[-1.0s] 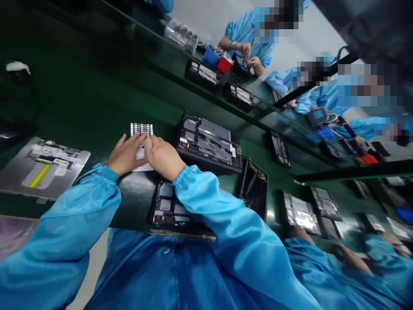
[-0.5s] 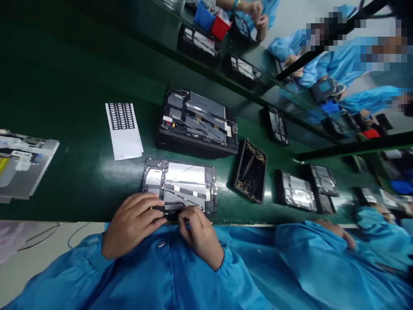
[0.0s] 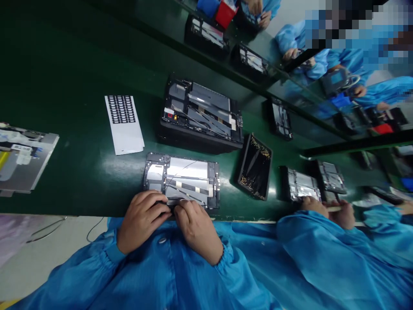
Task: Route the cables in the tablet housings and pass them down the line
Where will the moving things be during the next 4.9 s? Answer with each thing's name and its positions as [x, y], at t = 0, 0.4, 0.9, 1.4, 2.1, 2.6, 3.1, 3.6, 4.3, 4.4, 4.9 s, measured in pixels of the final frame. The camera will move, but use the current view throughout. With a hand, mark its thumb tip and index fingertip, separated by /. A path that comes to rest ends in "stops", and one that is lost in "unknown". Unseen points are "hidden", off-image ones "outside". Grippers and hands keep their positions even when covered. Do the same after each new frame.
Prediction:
left hand: [169, 211]/[168, 212] [170, 209]/[170, 211] [171, 209]/[170, 210] [171, 208]/[171, 210] [170, 208]/[171, 210] [171, 208]/[171, 208] [171, 208]/[172, 209] [171, 207]/[172, 207] [170, 209]/[169, 208] [170, 208]/[169, 208] [136, 180]/[143, 175]

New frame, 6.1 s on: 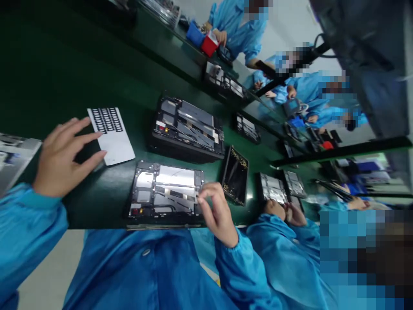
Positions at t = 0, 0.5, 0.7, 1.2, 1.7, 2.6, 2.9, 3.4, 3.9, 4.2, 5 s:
left hand: [106, 157]/[106, 138] [193, 215]/[195, 213] [193, 215]/[194, 215] [193, 215]/[192, 215] [193, 216]/[193, 217] [193, 214]/[193, 216] [193, 215]/[192, 216] [193, 213]/[194, 216] [194, 213]/[194, 215] [194, 213]/[193, 215] [190, 215]/[193, 213]
right hand: [200, 200]/[197, 201] [198, 217]/[194, 216] [197, 217]/[194, 216] [196, 217]/[192, 215] [200, 218]/[197, 216] [197, 216]/[192, 215] [196, 216]/[192, 215] [203, 218]/[200, 215] [201, 216]/[198, 214] [201, 216]/[198, 214] [196, 223]/[197, 214]

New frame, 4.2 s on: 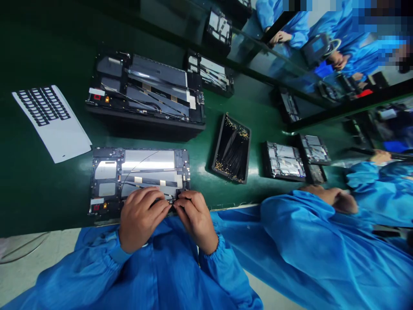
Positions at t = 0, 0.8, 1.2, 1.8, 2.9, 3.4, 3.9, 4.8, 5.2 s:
black tablet housing: [140, 181] [139, 180] [140, 183] [139, 192] [134, 89] [134, 89] [134, 89] [140, 49] [141, 44]
stack of tablet housings: [146, 96] [146, 96] [146, 96] [146, 96] [146, 96] [146, 96] [146, 96] [141, 69] [142, 62]
black tablet housing: [210, 72] [210, 72] [210, 72] [210, 72] [152, 43] outside [138, 195] [133, 185] [133, 185]
left hand: [167, 204]/[167, 206] [162, 207]/[165, 204] [139, 216]/[131, 191] [87, 230]/[76, 201] [116, 18]/[116, 25] unknown
right hand: [177, 206]/[173, 204] [176, 214]/[172, 204] [175, 211]/[186, 191] [186, 213]/[196, 200] [178, 59]/[181, 61] [262, 44]/[253, 26] [190, 198]/[187, 187] [163, 76]/[167, 72] [140, 176]/[132, 144]

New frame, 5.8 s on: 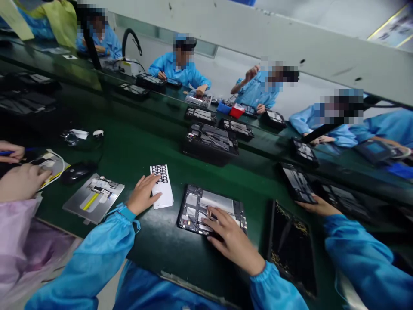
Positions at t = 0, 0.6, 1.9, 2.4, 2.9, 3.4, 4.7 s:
black tablet housing: [212, 215] [210, 210] [214, 208] stops
left hand: [160, 192]/[162, 178] [163, 196]/[159, 169] [204, 227]/[204, 224] [205, 228]/[206, 231] stops
right hand: [210, 232]/[202, 218] [158, 184]/[158, 186] [210, 230]/[206, 230] [212, 232]/[208, 231] [214, 233]/[211, 230] [215, 233]/[211, 231] [216, 238]/[211, 229]

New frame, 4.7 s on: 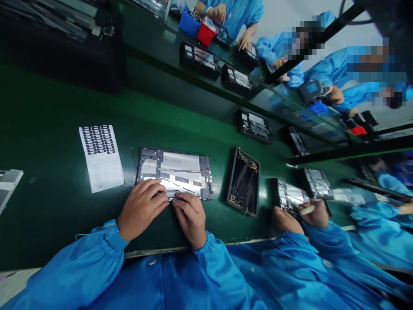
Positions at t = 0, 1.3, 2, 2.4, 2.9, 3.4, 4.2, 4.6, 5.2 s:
left hand: [167, 200]/[168, 202] [112, 165]/[105, 140] [194, 203]/[192, 205] [195, 199]/[192, 200] [196, 198]/[195, 201] stops
right hand: [178, 207]/[172, 202] [109, 151]/[110, 155] [205, 202]/[201, 201] [201, 200]/[197, 199] [203, 201]/[199, 200] [204, 201]/[202, 199] stops

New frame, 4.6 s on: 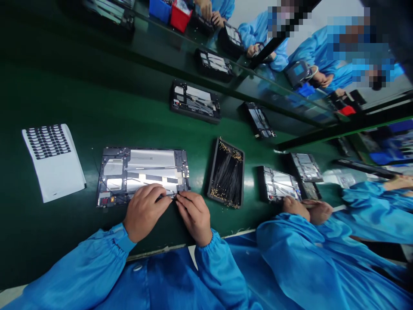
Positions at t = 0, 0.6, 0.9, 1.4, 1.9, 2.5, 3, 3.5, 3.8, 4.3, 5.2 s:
black tablet housing: [144, 177] [143, 177] [144, 177] [142, 178] [143, 177] [145, 145] stops
black tablet housing: [196, 102] [196, 102] [196, 102] [196, 102] [196, 102] [157, 80] [152, 82] [150, 213] [143, 210] [143, 210] [150, 198]
left hand: [168, 199]/[169, 201] [167, 199]/[169, 202] [168, 199]/[170, 202] [166, 199]/[169, 199] [122, 200]/[108, 174] [128, 93]/[122, 86] [105, 98]/[102, 93] [91, 254]/[101, 237] [40, 182]/[38, 154] [60, 177]/[25, 138] [136, 235]/[140, 228]
right hand: [180, 204]/[174, 196] [180, 201]/[173, 198] [181, 203]/[176, 197] [176, 210]/[170, 197] [177, 195]/[179, 177] [186, 97]/[189, 93] [191, 106]/[190, 104] [189, 220]/[189, 205] [87, 196]/[82, 194] [46, 163]/[49, 164] [146, 236]/[141, 236]

